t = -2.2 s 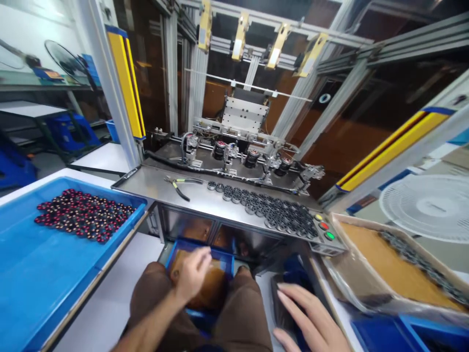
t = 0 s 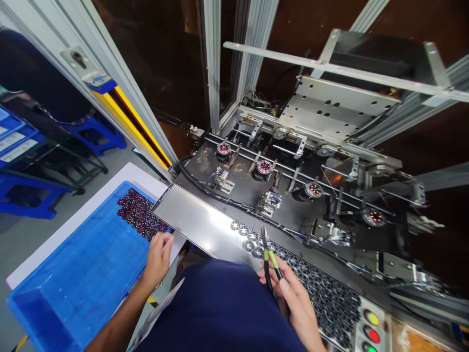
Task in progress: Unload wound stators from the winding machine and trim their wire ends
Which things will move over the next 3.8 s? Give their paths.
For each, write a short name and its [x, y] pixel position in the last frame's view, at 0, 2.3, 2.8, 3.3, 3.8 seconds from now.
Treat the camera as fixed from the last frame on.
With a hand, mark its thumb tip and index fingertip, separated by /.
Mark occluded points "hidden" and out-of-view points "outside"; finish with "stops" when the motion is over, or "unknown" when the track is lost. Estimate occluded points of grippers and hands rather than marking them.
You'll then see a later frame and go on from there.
green-handled wire cutters: [269, 258] [223, 184] [251, 181] [253, 182] [241, 204]
left hand: [171, 239]/[174, 244] [214, 233]/[213, 226] [216, 233]/[211, 233] stops
right hand: [281, 278]/[270, 256] [217, 192]/[219, 178] [248, 178]/[246, 178] [250, 180]/[250, 179] [248, 206]/[241, 207]

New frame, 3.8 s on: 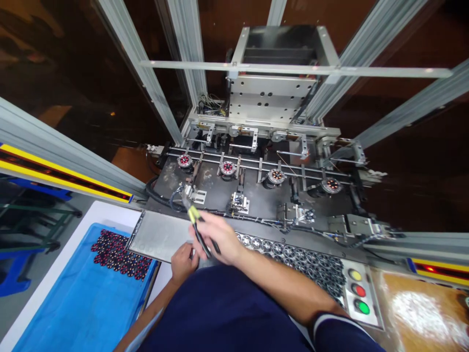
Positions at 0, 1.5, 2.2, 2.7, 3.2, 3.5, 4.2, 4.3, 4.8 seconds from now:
green-handled wire cutters: [196, 219] [264, 213] [333, 212] [335, 208] [231, 258] [196, 246] [202, 244] stops
left hand: [199, 248]/[196, 246] [198, 248]/[196, 251] [198, 249]/[195, 251] [199, 250]/[194, 251] [201, 252]/[199, 253] [192, 254]/[199, 265] [155, 236]/[159, 232] [147, 215]/[149, 208] [186, 165]/[188, 156]
right hand: [201, 221]/[199, 221] [277, 221]/[266, 216] [339, 216]/[331, 212] [342, 211]/[333, 208] [238, 281]/[226, 248] [189, 260]/[193, 248] [236, 225]/[231, 211] [243, 206]/[237, 195] [227, 175]/[224, 167]

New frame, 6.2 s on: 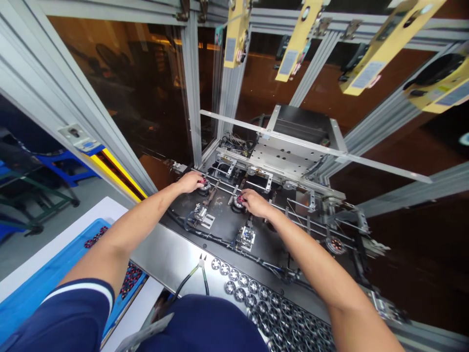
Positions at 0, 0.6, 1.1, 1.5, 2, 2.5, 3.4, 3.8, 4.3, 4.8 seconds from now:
red-wound stator: [241, 198] [180, 252] stops
copper-wound stator: [282, 221] [282, 221] [282, 221] [282, 221] [283, 224] [297, 226] [259, 250] [157, 259] [163, 255] [163, 255]
copper-wound stator: [335, 244] [335, 244] [335, 244] [335, 244] [334, 248] [332, 246] [345, 242] [205, 274] [170, 265] [170, 265]
right hand: [237, 201]/[236, 197] [175, 261]/[174, 254] [299, 257]/[292, 247] [341, 252]/[340, 244] [332, 252]/[331, 245] [331, 250]/[330, 242] [342, 244]/[342, 247] [207, 283]/[205, 280] [193, 274]/[192, 265] [206, 278]/[208, 269]

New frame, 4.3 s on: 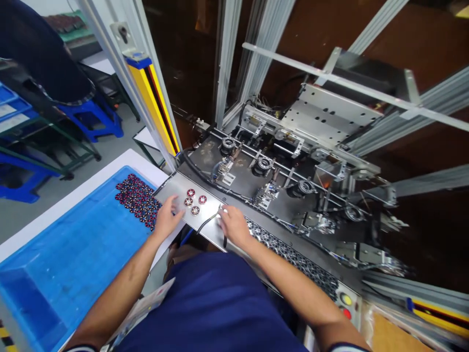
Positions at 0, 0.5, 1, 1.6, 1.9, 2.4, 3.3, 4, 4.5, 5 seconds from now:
bare grey stator core: [241, 220] [233, 217] [227, 228] [233, 231] [238, 246] [243, 147] [228, 145] stops
bare grey stator core: [246, 235] [246, 235] [246, 235] [246, 235] [246, 235] [246, 235] [246, 235] [246, 235] [247, 234] [233, 234]
left hand: [184, 208]/[179, 196] [193, 220]/[188, 205] [220, 222]/[229, 213] [233, 237]/[235, 220] [237, 257]/[245, 235] [190, 198]/[182, 187] [194, 198]/[187, 188] [194, 197]/[187, 187] [212, 212]/[205, 194] [221, 228]/[220, 216]
right hand: [216, 219]/[215, 212] [227, 224]/[229, 218] [224, 239]/[223, 218] [242, 241]/[237, 230] [249, 253]/[239, 261] [241, 145]/[240, 152] [225, 145]/[227, 142] [234, 147]/[230, 137] [248, 241]/[245, 235] [232, 238]/[231, 234]

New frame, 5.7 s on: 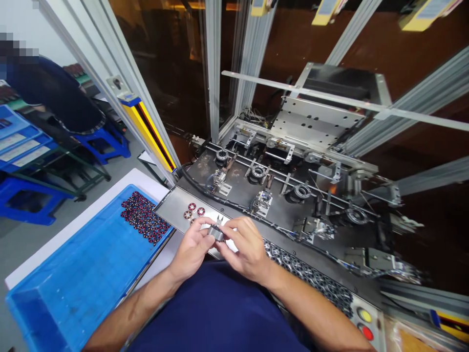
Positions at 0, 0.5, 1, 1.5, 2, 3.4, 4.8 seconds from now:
bare grey stator core: [216, 233] [230, 248] [260, 170] stops
bare grey stator core: [241, 230] [241, 230] [241, 230] [239, 231] [225, 208] [311, 187] [302, 190]
bare grey stator core: [255, 251] [255, 251] [255, 251] [255, 251] [255, 251] [255, 251] [242, 227]
left hand: [213, 236]/[214, 224] [230, 255]/[233, 237] [231, 235]/[236, 227] [238, 239]/[239, 233] [226, 212]/[229, 206] [233, 237]/[235, 225] [242, 234]/[247, 227]
right hand: [220, 243]/[214, 230] [240, 249]/[233, 256] [257, 170]/[255, 165] [254, 174]/[253, 171] [268, 177]/[256, 173] [306, 189]/[300, 197] [316, 197]/[301, 189]

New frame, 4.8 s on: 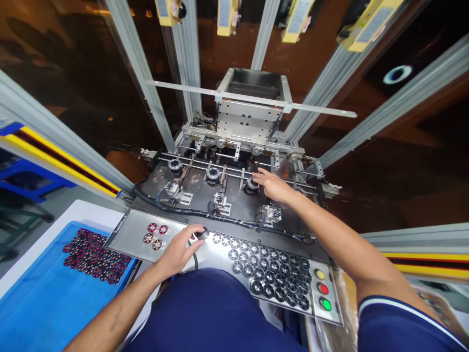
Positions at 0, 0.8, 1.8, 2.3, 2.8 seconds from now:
bare grey stator core: [201, 234] [192, 260] [300, 193] stops
left hand: [200, 242]/[204, 232] [189, 266]/[191, 249] [166, 238]/[164, 227] [164, 244]/[161, 231] [152, 241]/[147, 227]
right hand: [261, 186]/[249, 182] [201, 262]/[189, 260] [299, 195]/[298, 191] [296, 195]/[295, 189] [296, 206]/[295, 194]

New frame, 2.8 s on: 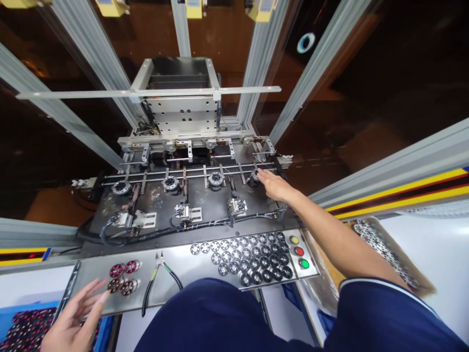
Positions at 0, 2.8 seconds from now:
bare grey stator core: [257, 175] [242, 183]
left hand: [108, 294]/[101, 277] [112, 268]/[113, 258]

